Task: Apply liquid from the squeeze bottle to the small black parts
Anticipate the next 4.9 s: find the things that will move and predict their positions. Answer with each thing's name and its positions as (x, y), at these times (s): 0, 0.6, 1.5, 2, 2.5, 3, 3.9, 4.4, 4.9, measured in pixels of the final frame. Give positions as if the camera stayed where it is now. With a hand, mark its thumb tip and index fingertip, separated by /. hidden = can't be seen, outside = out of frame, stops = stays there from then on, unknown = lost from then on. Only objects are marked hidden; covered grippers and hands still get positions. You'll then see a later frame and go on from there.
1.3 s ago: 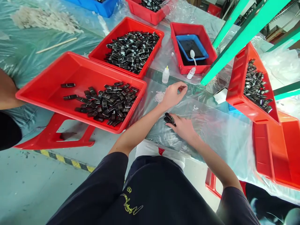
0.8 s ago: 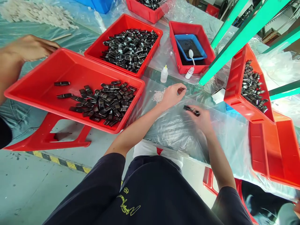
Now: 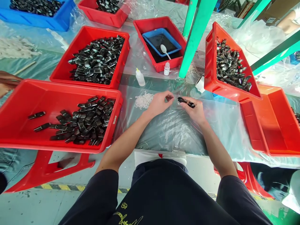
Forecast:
bunch of small black parts: (186, 102) (185, 103) (184, 104) (184, 104) (185, 104) (185, 104) (185, 105) (184, 107) (188, 113)
left hand: (173, 99)/(173, 100) (177, 99)/(175, 100) (178, 101)/(175, 99) (178, 98)/(175, 97) (179, 99)/(177, 99) (181, 100)/(176, 102) (180, 100)/(176, 102) (178, 98)/(177, 98) (174, 97)/(175, 98)
right hand: (181, 103)/(179, 99) (179, 104)/(177, 100) (178, 105)/(176, 101) (178, 104)/(176, 104) (179, 103)/(177, 103) (179, 104)/(177, 103) (179, 103)/(177, 103) (180, 101)/(178, 106) (180, 104)/(180, 108)

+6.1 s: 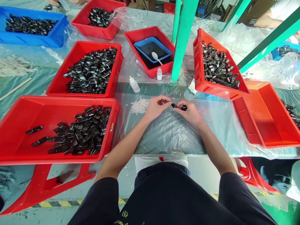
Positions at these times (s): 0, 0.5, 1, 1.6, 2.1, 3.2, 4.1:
bunch of small black parts: (183, 108) (183, 107) (183, 107) (183, 108) (182, 108) (178, 113) (176, 113)
left hand: (172, 102)/(170, 103) (173, 102)/(170, 102) (172, 102)/(171, 101) (171, 103)/(171, 103) (172, 104)/(172, 104) (172, 102)/(172, 100) (167, 97)/(167, 97)
right hand: (173, 108)/(177, 109) (173, 108)/(177, 109) (173, 108)/(177, 109) (173, 108)/(178, 109) (173, 107)/(177, 109) (176, 100)/(170, 106) (169, 113)/(169, 106)

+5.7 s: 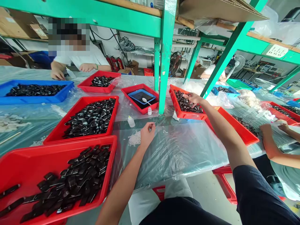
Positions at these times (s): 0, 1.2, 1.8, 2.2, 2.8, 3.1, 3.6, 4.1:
left hand: (154, 125)/(154, 125) (154, 125)/(155, 124) (153, 126)/(152, 125) (155, 127)/(154, 126) (157, 128)/(156, 127) stops
right hand: (180, 95)/(185, 96) (165, 129)/(170, 136) (166, 124)/(172, 130) (168, 125)/(172, 132) (165, 127)/(169, 134) (165, 127)/(170, 134) (165, 127)/(169, 135) (171, 125)/(173, 133)

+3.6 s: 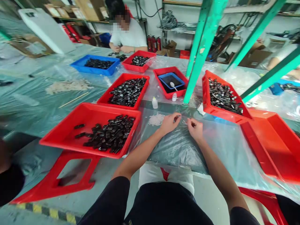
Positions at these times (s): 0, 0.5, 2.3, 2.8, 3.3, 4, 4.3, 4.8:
handful of small black parts: hidden hidden hidden hidden hidden (182, 140) (183, 141) (190, 142)
right hand: (186, 118)/(188, 127) (193, 118)/(192, 127) unknown

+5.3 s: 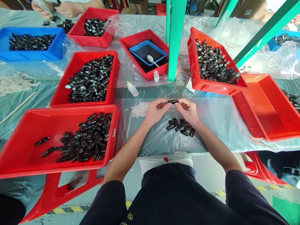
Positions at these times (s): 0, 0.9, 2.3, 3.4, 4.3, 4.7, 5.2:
small black part: (173, 101) (175, 102) (173, 104) (162, 117) stops
small black part: hidden hidden hidden (172, 122) (172, 106) (171, 107) (158, 112)
left hand: (173, 104)/(171, 106) (177, 108)/(173, 114) (172, 102)/(171, 104) (164, 112)/(162, 112) (171, 104)/(170, 105) (172, 105)/(171, 106) (159, 108)/(158, 110)
right hand: (175, 103)/(173, 105) (177, 105)/(173, 106) (172, 108)/(170, 106) (170, 126)/(170, 123) (170, 111)/(173, 109) (169, 111)/(172, 110) (170, 119)/(175, 119)

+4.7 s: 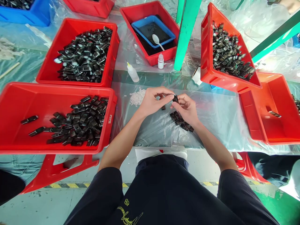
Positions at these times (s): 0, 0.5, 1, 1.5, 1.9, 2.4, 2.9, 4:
small black part: (175, 98) (159, 103) (158, 108) stops
small black part: hidden hidden (172, 114) (174, 99) (174, 99) (173, 98) (181, 97) (175, 97)
left hand: (176, 96)/(175, 97) (161, 98)/(160, 100) (168, 97)/(167, 101) (175, 95)/(172, 99) (175, 95)/(172, 99) (168, 92)/(168, 92) (173, 99)/(173, 99) (175, 92)/(175, 94)
right hand: (171, 103)/(174, 102) (171, 111)/(176, 112) (176, 115)/(176, 116) (174, 101)/(176, 103) (175, 101)/(176, 103) (173, 101)/(173, 101) (180, 100)/(181, 101) (174, 102)/(172, 103)

